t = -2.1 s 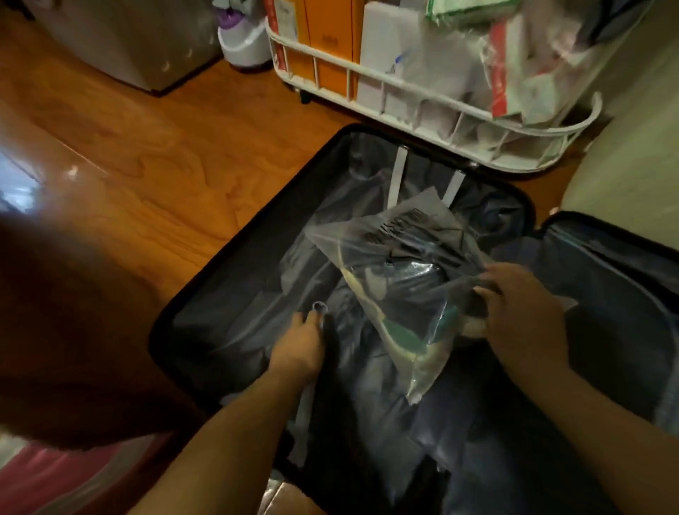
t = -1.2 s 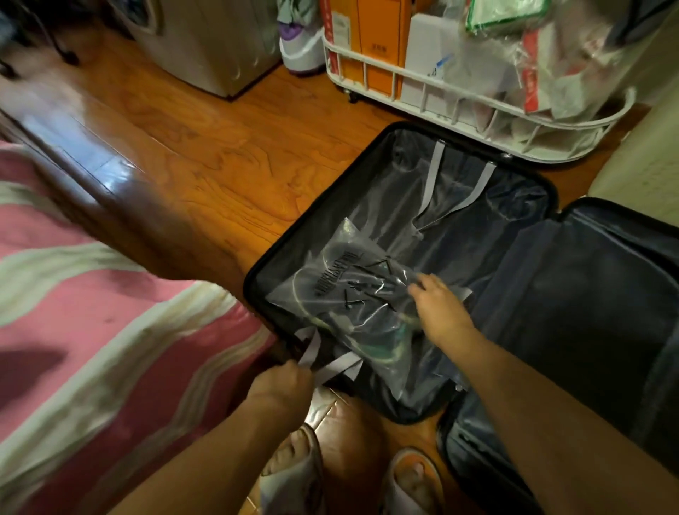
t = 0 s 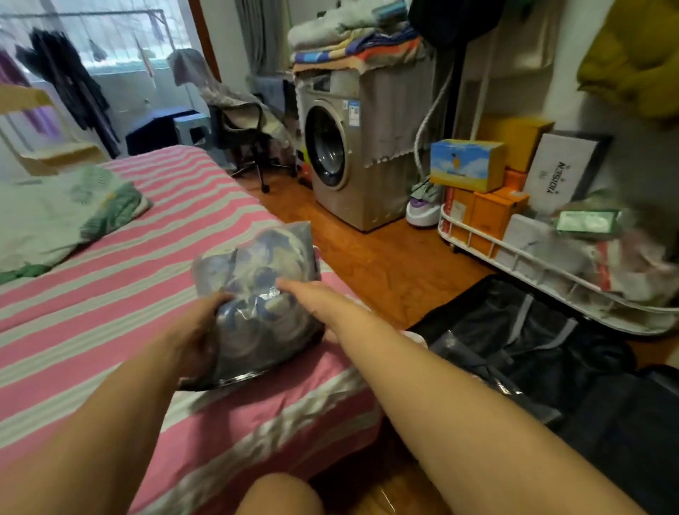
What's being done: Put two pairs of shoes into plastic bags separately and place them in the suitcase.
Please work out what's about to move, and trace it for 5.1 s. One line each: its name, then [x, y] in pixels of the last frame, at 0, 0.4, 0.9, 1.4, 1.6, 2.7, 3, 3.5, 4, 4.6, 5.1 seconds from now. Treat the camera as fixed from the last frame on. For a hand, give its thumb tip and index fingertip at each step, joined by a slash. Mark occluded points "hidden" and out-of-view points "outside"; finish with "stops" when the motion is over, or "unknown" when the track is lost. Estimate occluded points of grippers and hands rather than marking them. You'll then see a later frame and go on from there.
plastic bag with blue and white sneakers: [260, 303] [445, 240] [455, 324] [466, 319] [497, 318] [543, 341] stops
left hand: [244, 298]/[252, 314] [447, 236]/[402, 237] [465, 324]/[440, 326] [474, 321]/[460, 322] [508, 320]/[488, 317] [428, 410]/[410, 409] [443, 446]/[443, 451] [468, 422]/[464, 428] [502, 322]/[499, 334] [511, 345]/[514, 347] [515, 343]/[512, 336]
right hand: [266, 274]/[280, 294] [509, 244]/[503, 243] [543, 367]/[536, 371] [528, 334]/[523, 333] [594, 268]/[592, 262] [514, 360]/[509, 358] [518, 369]/[514, 368] [527, 368]/[525, 367] [529, 361]/[525, 359] [530, 330]/[532, 331] [523, 334]/[521, 330]

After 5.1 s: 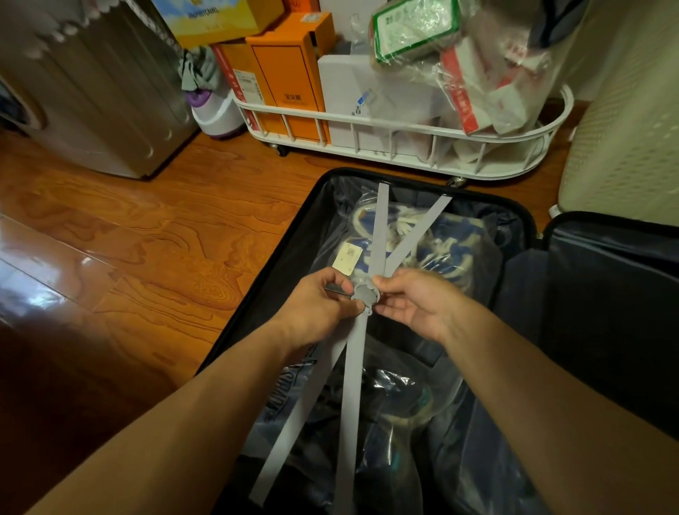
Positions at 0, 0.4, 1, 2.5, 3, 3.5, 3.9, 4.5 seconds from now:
left hand: [362, 307]/[354, 296] [369, 311]/[365, 311] [356, 317]/[347, 305] outside outside outside/[676, 501] [617, 344]/[609, 299] [584, 324]/[563, 270]
right hand: [371, 282]/[367, 274] [374, 281]/[369, 278] [388, 292]/[386, 302] outside outside outside outside outside

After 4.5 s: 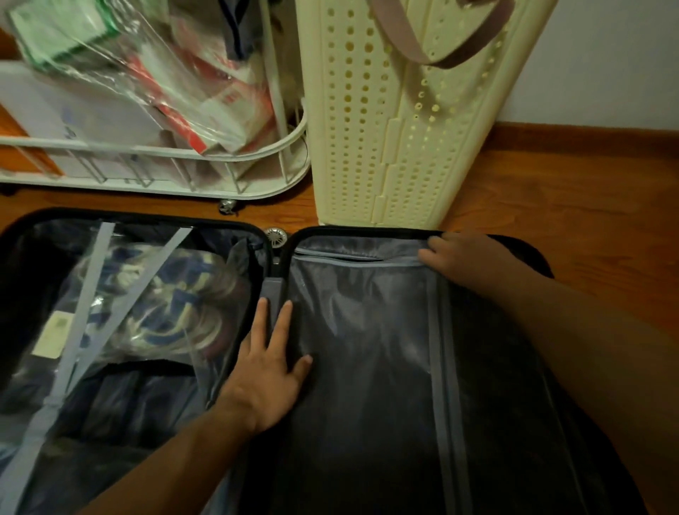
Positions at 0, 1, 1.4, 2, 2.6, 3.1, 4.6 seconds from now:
black hard-shell suitcase: [265, 382] [265, 382] [265, 382] [265, 382] [265, 382] [265, 382] outside
left hand: [310, 352]/[285, 297] outside/[294, 432] [325, 483]/[299, 388] [327, 432]/[304, 421] [333, 452]/[299, 387] outside unknown
right hand: [456, 257]/[438, 251] [348, 320]/[356, 306] [344, 264]/[348, 248] [345, 262]/[342, 268] [415, 361]/[423, 335] outside unknown

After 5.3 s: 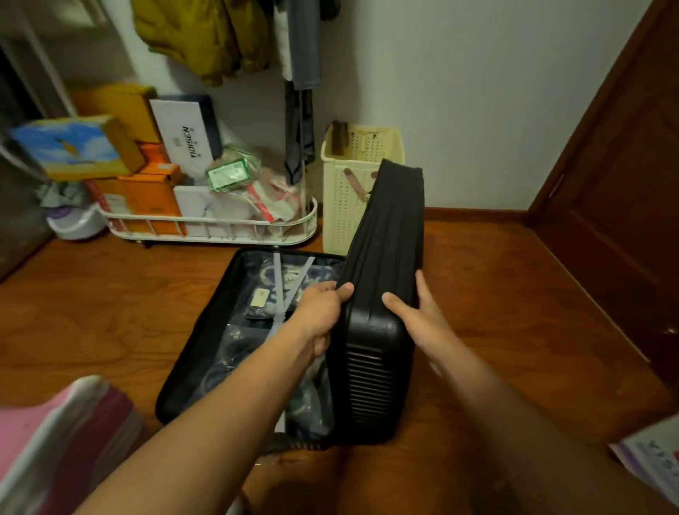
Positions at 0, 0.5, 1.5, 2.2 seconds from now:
black hard-shell suitcase: [324, 329] [296, 321] [286, 336] [284, 329]
left hand: [351, 291]/[361, 295] [170, 334]/[182, 336] [187, 364]/[159, 363] [205, 370]/[187, 366]
right hand: [384, 289]/[419, 266] [266, 326]/[281, 300] [310, 343]/[331, 328] [326, 327]/[348, 313]

